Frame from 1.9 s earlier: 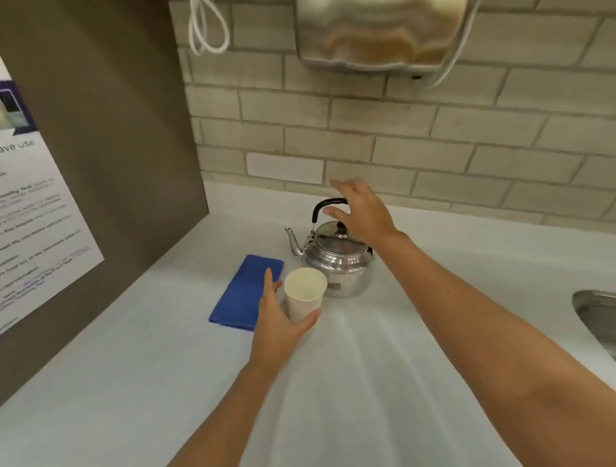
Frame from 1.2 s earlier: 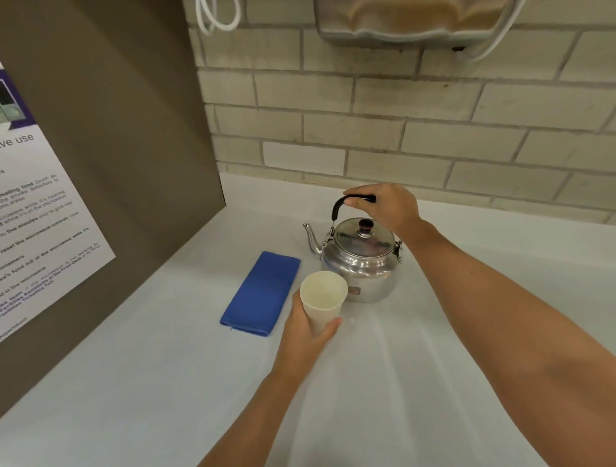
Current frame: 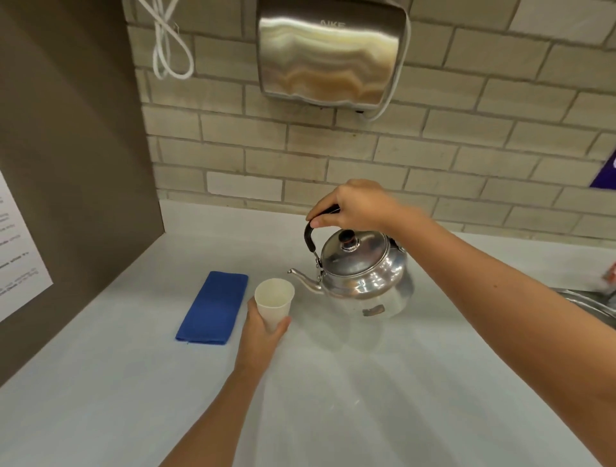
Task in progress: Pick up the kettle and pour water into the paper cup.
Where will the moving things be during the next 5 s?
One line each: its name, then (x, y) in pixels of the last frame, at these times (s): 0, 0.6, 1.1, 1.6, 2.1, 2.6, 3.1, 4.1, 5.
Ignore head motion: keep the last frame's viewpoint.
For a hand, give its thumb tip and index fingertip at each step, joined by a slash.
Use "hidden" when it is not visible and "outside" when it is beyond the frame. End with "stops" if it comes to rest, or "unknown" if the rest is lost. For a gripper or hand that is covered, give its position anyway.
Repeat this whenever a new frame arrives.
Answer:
silver kettle with black handle: (363, 272) (354, 268) (356, 266) (360, 262) (366, 262) (368, 258) (367, 258) (364, 274) (299, 268)
right hand: (309, 222)/(305, 216) (288, 236)/(287, 229) (284, 235)/(282, 227) (286, 234)/(283, 226) (292, 234)/(289, 226) (294, 231)/(291, 222) (292, 231)/(290, 224) (312, 228)/(308, 223) (286, 212)/(284, 212)

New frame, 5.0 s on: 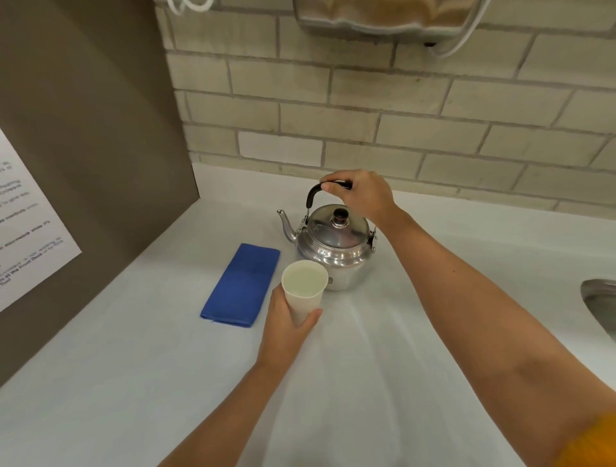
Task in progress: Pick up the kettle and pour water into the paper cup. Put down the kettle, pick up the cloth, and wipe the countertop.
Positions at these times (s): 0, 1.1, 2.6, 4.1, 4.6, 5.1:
folded blue cloth: (242, 284) (242, 284) (310, 436) (305, 431) (249, 375) (373, 360)
left hand: (322, 309)/(294, 276) (260, 322)/(266, 280) (326, 410)/(317, 365) (326, 409)/(316, 364) (270, 357)/(255, 323) (388, 343)/(366, 311)
right hand: (323, 182)/(320, 181) (362, 317)/(369, 293) (402, 362)/(394, 335) (392, 354)/(392, 334) (406, 356)/(402, 335) (426, 340)/(420, 320)

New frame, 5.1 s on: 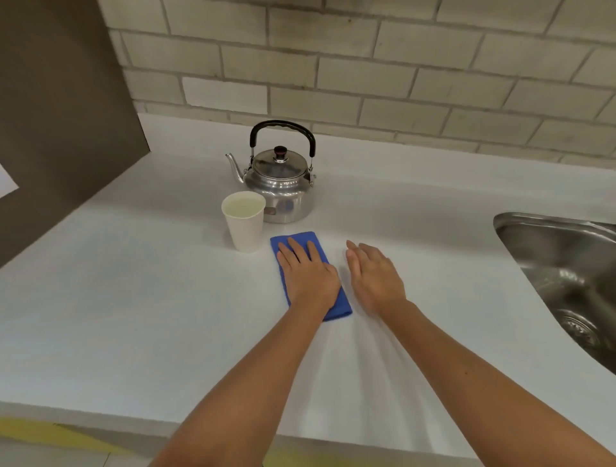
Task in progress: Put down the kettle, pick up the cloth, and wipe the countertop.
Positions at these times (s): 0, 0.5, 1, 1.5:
folded blue cloth: (310, 275) (271, 321) (173, 265) (191, 212)
left hand: (323, 261)/(306, 238) (290, 304)/(286, 271) (194, 252)/(187, 227) (209, 207)/(207, 190)
right hand: (352, 253)/(351, 241) (332, 252)/(331, 243) (301, 244)/(307, 235) (302, 232)/(311, 224)

